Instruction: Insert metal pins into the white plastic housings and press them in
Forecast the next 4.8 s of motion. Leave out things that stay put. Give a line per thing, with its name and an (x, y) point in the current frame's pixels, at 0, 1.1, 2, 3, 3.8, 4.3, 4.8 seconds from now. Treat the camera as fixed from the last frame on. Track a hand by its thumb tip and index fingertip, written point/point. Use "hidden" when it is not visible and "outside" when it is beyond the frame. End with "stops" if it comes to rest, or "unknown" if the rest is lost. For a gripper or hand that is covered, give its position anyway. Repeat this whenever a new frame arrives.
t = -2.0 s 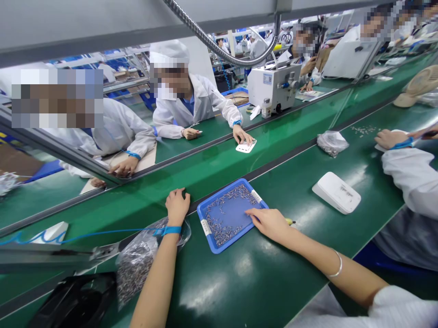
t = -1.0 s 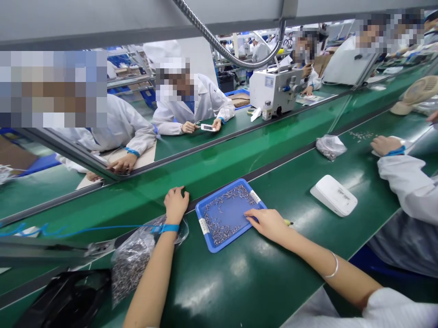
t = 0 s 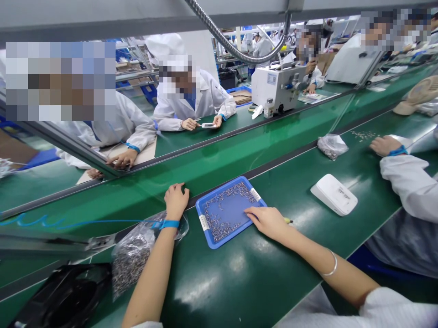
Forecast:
right hand: (249, 215)/(245, 213) (250, 215)/(245, 212) (249, 215)/(244, 212) (249, 216)/(244, 213) (246, 263)/(243, 266) unknown

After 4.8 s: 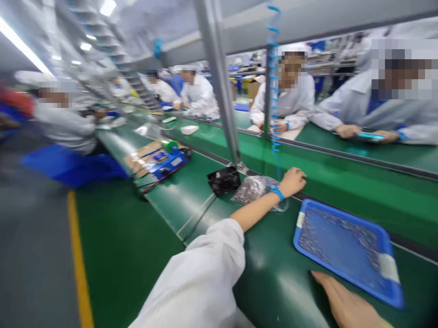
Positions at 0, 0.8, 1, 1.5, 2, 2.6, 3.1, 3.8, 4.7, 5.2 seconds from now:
left hand: (302, 180)/(304, 177) (315, 176)/(318, 172) (337, 205)/(347, 211) outside/(383, 323) outside outside/(387, 327) unknown
right hand: (330, 297)/(311, 273) outside outside outside outside outside outside outside (373, 275)/(359, 301) outside/(380, 321)

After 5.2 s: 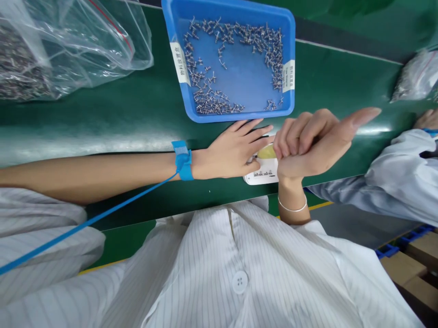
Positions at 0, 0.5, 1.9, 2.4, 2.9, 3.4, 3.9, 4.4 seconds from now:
white plastic housing: (267, 162) (266, 162) (275, 165) (310, 151) hidden hidden hidden hidden
yellow-handled pressing tool: (268, 152) (264, 160) hidden (381, 137) stops
left hand: (259, 161)/(274, 140) (261, 163)/(273, 136) (265, 172)/(291, 130) (267, 171)/(316, 103) unknown
right hand: (359, 121)/(280, 146) (318, 133)/(273, 163) unknown

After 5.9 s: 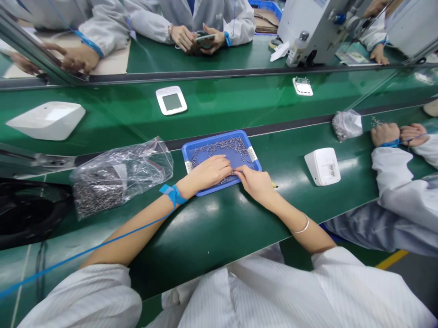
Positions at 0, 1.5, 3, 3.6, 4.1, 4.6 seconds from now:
left hand: (232, 173)/(231, 171) (231, 173)/(233, 169) (231, 169)/(233, 163) (231, 169)/(233, 163) (228, 166)/(233, 161) (237, 233)/(249, 231)
right hand: (236, 173)/(237, 171) (238, 172)/(239, 169) (242, 162)/(248, 163) (245, 162)/(248, 161) (260, 156)/(258, 156) unknown

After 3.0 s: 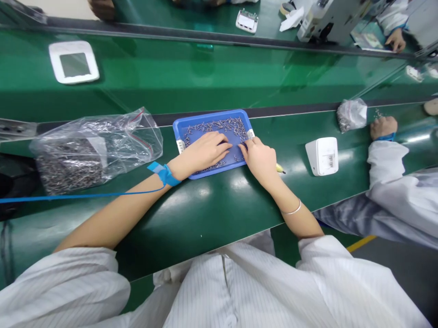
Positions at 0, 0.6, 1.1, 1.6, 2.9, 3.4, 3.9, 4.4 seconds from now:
white plastic housing: (322, 156) (322, 156) (322, 156) hidden (241, 195) (241, 194) (242, 194) (239, 202)
yellow-handled pressing tool: (279, 169) (279, 169) (279, 169) (279, 169) (279, 169) (279, 169) (279, 169) (259, 179)
left hand: (229, 152)/(231, 147) (229, 152)/(231, 147) (225, 149)/(231, 144) (232, 219)/(244, 217) (234, 221)/(239, 178) (234, 220)/(239, 179) (234, 219)/(240, 179) (231, 205)/(241, 182)
right hand: (241, 146)/(247, 148) (245, 147)/(247, 146) (261, 141)/(259, 140) unknown

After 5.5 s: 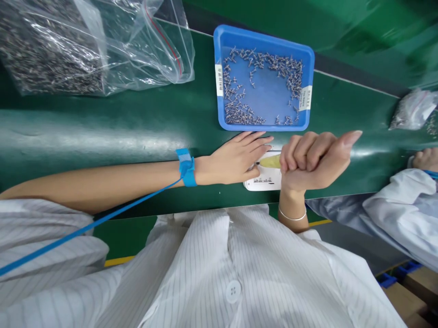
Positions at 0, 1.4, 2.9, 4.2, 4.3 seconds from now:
white plastic housing: (267, 171) (287, 178) hidden hidden hidden
left hand: (257, 167)/(269, 148) (278, 187)/(292, 152) (289, 95)/(304, 84) (276, 163)/(301, 155) (275, 172)/(295, 165)
right hand: (360, 132)/(310, 168) (326, 145)/(310, 164) (292, 108)/(289, 108) (321, 152)/(314, 145) (358, 155)/(352, 150)

